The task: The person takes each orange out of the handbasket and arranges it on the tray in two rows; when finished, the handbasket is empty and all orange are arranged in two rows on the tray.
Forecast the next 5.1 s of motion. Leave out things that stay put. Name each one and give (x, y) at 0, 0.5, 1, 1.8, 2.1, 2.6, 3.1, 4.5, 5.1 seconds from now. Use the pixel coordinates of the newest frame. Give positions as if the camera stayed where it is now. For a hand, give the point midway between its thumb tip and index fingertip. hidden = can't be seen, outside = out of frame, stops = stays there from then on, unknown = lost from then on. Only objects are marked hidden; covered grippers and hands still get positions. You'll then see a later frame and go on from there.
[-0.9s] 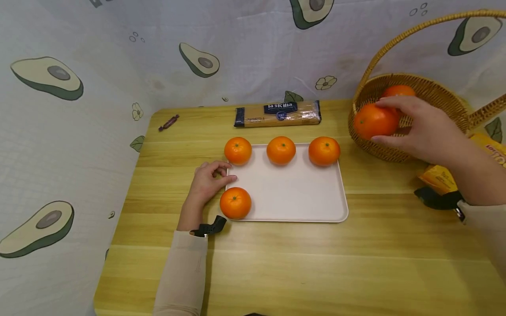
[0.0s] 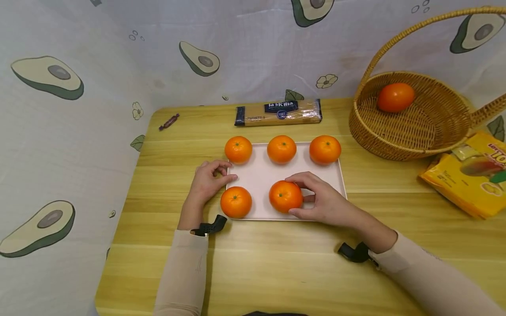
right hand: (297, 199) (292, 202) (291, 203) (294, 199) (293, 199) (320, 175) (396, 103) (420, 84) (419, 89)

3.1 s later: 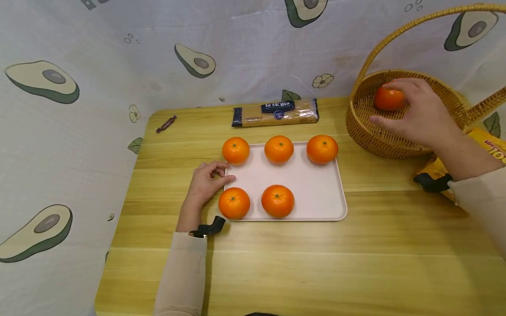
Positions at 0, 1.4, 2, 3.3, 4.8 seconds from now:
orange: (391, 97) (391, 96) (391, 96) (392, 88) (339, 193)
right hand: (391, 102) (416, 82) (415, 87) (409, 77) (347, 196)

